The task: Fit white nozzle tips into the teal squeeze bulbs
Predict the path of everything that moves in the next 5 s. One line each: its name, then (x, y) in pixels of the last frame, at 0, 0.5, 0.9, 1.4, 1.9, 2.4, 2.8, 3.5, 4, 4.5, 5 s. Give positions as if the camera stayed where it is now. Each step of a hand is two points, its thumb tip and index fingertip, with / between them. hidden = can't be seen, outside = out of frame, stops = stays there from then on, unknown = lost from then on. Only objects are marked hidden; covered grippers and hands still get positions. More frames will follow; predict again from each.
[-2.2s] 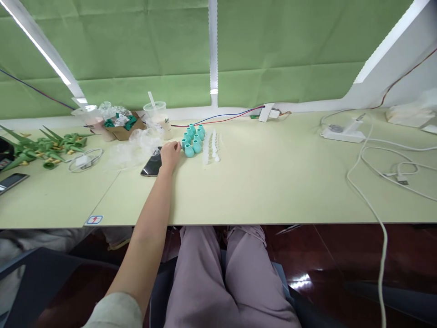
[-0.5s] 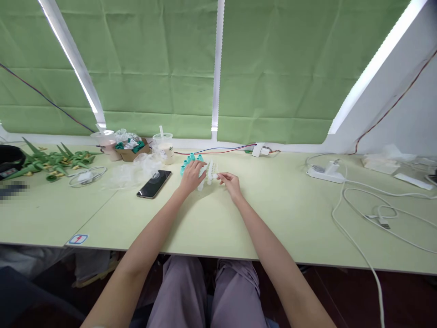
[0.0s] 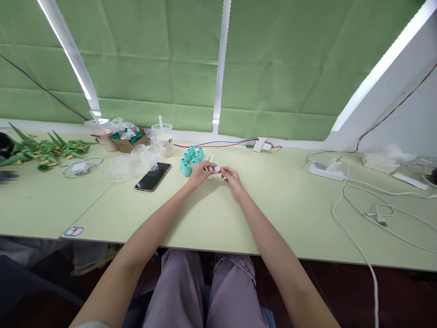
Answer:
white nozzle tip: (215, 169) (211, 162) (207, 166) (208, 167) (210, 168) (212, 168) (214, 171) (215, 171) (218, 166) (225, 163) (236, 172)
left hand: (219, 170)/(218, 168) (214, 164)/(212, 162) (211, 168)/(208, 167) (210, 170)/(208, 167) (212, 171)/(210, 168) (211, 170)/(211, 169) (214, 172)/(213, 172) (213, 171)/(213, 173) (214, 166)/(214, 166) (213, 167)/(212, 160) (195, 161)/(197, 161)
right hand: (220, 168)/(220, 169) (218, 165)/(216, 165) (223, 167)/(221, 165) (216, 170)/(214, 172) (214, 164)/(212, 164) (214, 167)/(213, 166) (215, 173)/(216, 170) (215, 172)/(216, 168) (216, 164)/(210, 167) (227, 160)/(225, 164) (236, 170)/(237, 172)

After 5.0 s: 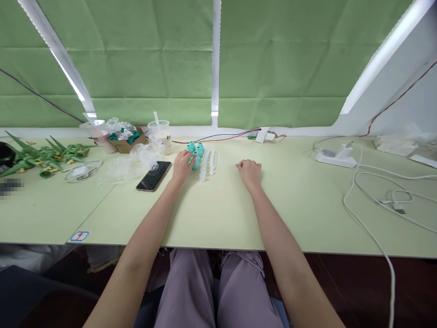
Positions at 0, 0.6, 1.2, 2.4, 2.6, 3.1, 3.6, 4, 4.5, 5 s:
translucent nozzle cap: (202, 178) (203, 178) (212, 159) (211, 160) (211, 162) (212, 161) (211, 161) (212, 162) (212, 161) (208, 163)
left hand: (195, 158)/(197, 157) (196, 158)/(198, 157) (213, 162)/(211, 160) (213, 162)/(212, 159) (214, 163)/(213, 160) (215, 160)/(216, 160) (214, 160)/(215, 161) (216, 162)/(217, 159) (216, 163)/(216, 158) (212, 163)/(211, 162)
right hand: (238, 165)/(240, 166) (202, 176)/(201, 174) (218, 157)/(216, 157) (217, 157)/(215, 157) (216, 159)/(214, 158) (215, 159)/(213, 155) (215, 159)/(213, 157) (215, 160)/(214, 157) (214, 161)/(214, 157) (237, 165)/(237, 163)

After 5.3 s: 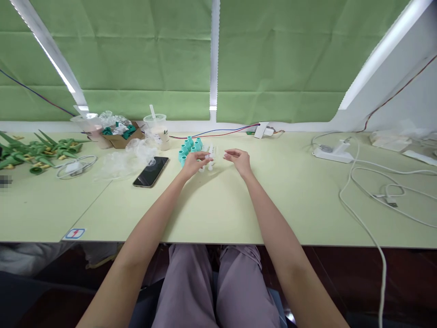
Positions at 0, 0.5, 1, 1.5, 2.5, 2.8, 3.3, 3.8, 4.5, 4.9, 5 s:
teal squeeze bulb: (185, 163) (185, 163) (185, 163) (185, 163) (185, 163) (185, 163) (184, 163) (181, 141) (207, 157) stops
white nozzle tip: (227, 153) (218, 152) (217, 152) (217, 157) (217, 160) (221, 158) (220, 159) (220, 159) (218, 155) (217, 158) (217, 158)
translucent nozzle cap: (208, 157) (212, 152) (212, 154) (213, 157) (215, 160) (224, 159) stops
left hand: (213, 159)/(212, 156) (214, 156)/(215, 152) (214, 156)/(215, 153) (215, 158)/(216, 155) (214, 160)/(217, 156) (204, 161)/(201, 147) (187, 164)/(186, 156) (175, 138)/(179, 132) (215, 160)/(210, 156) stops
right hand: (224, 154)/(226, 153) (219, 154)/(220, 150) (220, 152)/(220, 150) (218, 157)/(219, 155) (218, 155)/(215, 159) (221, 154)/(220, 155) (221, 156)/(219, 157) (222, 156)/(219, 156) (219, 156)/(219, 153) (218, 158)/(217, 156) (218, 159)/(216, 157)

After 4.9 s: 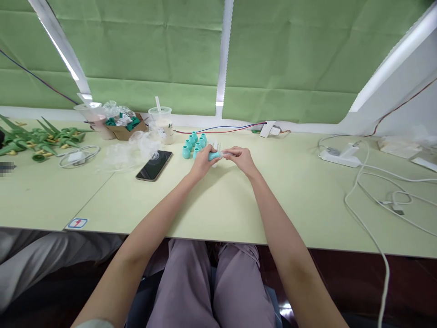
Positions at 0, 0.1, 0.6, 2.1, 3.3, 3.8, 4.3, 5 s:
teal squeeze bulb: (214, 156) (214, 156) (214, 159) (217, 158) (250, 155) (259, 152) (266, 148) (264, 150)
white nozzle tip: (223, 155) (223, 155) (222, 159) (221, 148) (257, 152) (265, 148) (270, 142) (268, 142)
translucent nozzle cap: (227, 155) (227, 155) (227, 159) (224, 142) hidden (268, 147) (271, 137) (270, 138)
right hand: (223, 155)/(222, 152) (223, 156)/(222, 154) (222, 160)/(221, 158) (212, 157)/(211, 149) (247, 150)/(250, 151) (254, 149)/(260, 146) (260, 149)/(267, 146) (219, 161)/(217, 157)

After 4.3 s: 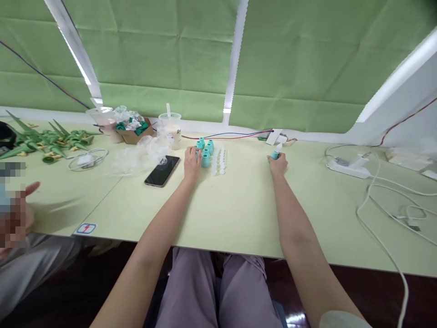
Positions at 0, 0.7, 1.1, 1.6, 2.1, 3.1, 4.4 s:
white nozzle tip: (222, 171) (222, 171) (223, 172) (225, 165) (220, 160) (217, 161) (218, 163)
left hand: (200, 153)/(202, 153) (199, 155)/(201, 156) (198, 157)/(201, 159) (225, 168)/(224, 161) (224, 163)/(224, 158) (217, 163)/(216, 158) (219, 165)/(218, 162)
right hand: (268, 158)/(275, 155) (228, 169)/(225, 165) (224, 173)/(223, 172) (231, 166)/(232, 166) (230, 169)/(229, 167) (227, 165)/(225, 164) (219, 161)/(220, 162)

